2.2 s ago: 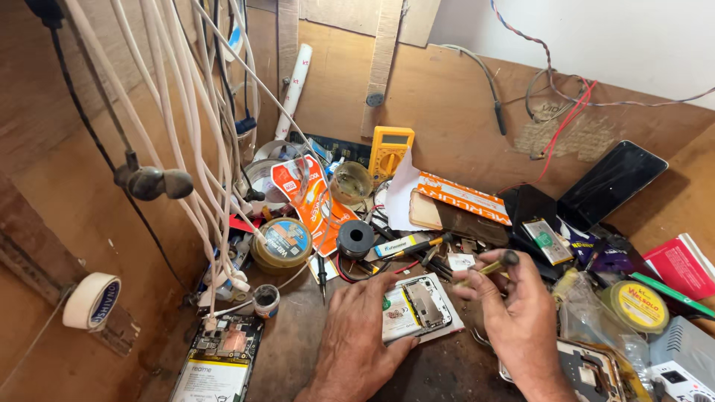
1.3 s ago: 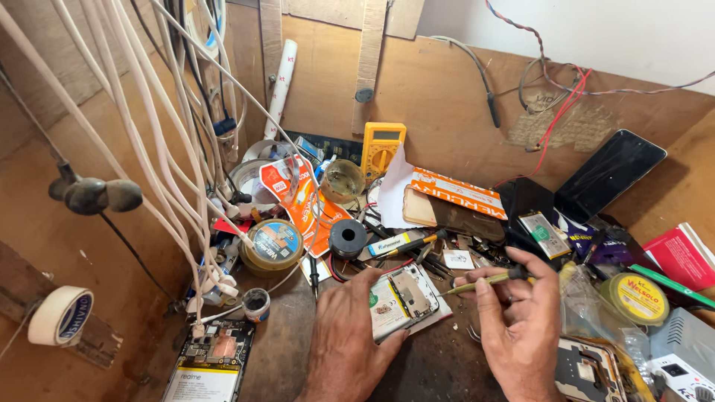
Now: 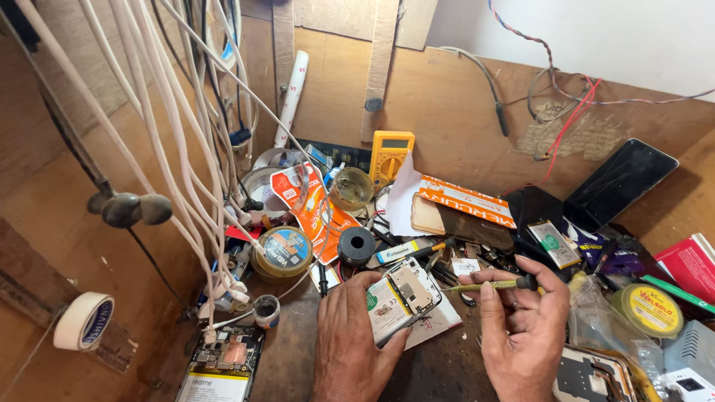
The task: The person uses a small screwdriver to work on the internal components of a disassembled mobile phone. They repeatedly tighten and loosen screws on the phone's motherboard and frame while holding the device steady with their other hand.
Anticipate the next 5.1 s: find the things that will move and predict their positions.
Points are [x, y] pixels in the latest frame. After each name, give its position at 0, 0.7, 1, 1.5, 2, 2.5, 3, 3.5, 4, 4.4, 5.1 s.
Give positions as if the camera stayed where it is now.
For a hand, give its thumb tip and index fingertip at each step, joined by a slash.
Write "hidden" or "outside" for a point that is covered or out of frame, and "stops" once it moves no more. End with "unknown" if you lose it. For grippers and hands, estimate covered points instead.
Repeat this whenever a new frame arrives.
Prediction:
small brass screwdriver with black cap: [492, 285] [485, 290] [485, 292] [479, 296] [469, 300] [467, 300] [478, 299] [480, 302] [481, 302] [492, 302] [526, 296]
right hand: [488, 288]/[522, 261] [481, 293]/[515, 266] [482, 295]/[515, 269] [474, 299]/[506, 270] [461, 303]/[493, 275] [462, 303]/[493, 275] [474, 299]/[510, 273] [476, 305]/[510, 276] [477, 304]/[512, 277] [490, 302]/[525, 276] [525, 294]/[551, 261]

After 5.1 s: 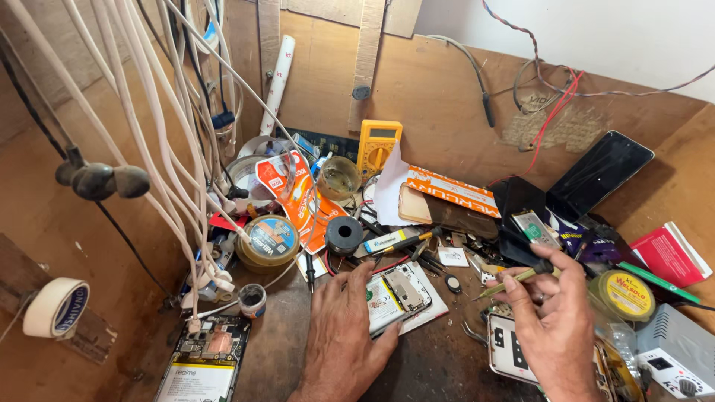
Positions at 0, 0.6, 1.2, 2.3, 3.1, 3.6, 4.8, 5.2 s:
small brass screwdriver with black cap: [512, 283] [503, 282] [502, 284] [467, 296] [463, 300] [463, 300] [446, 294] [437, 291]
right hand: [510, 281]/[535, 248] [500, 281]/[520, 253] [503, 282]/[524, 255] [468, 295]/[498, 272] [463, 299]/[494, 275] [462, 299]/[492, 276] [444, 297]/[462, 268] [436, 293]/[451, 264]

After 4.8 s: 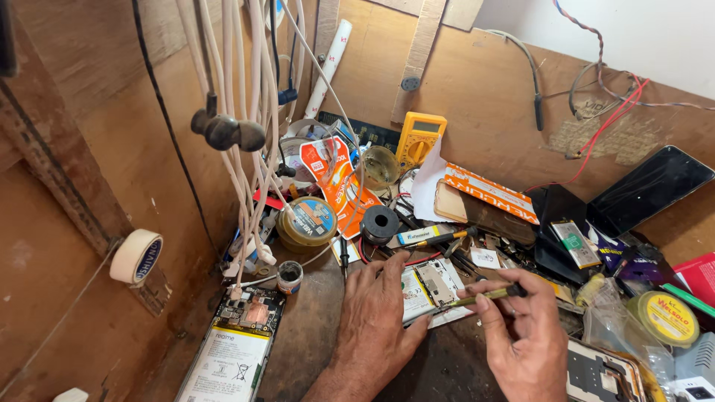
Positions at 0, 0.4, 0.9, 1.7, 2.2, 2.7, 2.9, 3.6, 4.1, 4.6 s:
small brass screwdriver with black cap: [484, 296] [474, 291] [475, 290] [472, 284] [471, 287] [473, 286] [475, 283] [476, 283] [472, 282] [504, 292]
right hand: [481, 298]/[504, 272] [473, 293]/[491, 267] [463, 285]/[477, 271] [460, 289]/[478, 265] [457, 289]/[470, 270] [457, 292]/[468, 265] [450, 286]/[475, 264] [457, 291]/[476, 265] [462, 285]/[470, 264] [490, 288]/[517, 267]

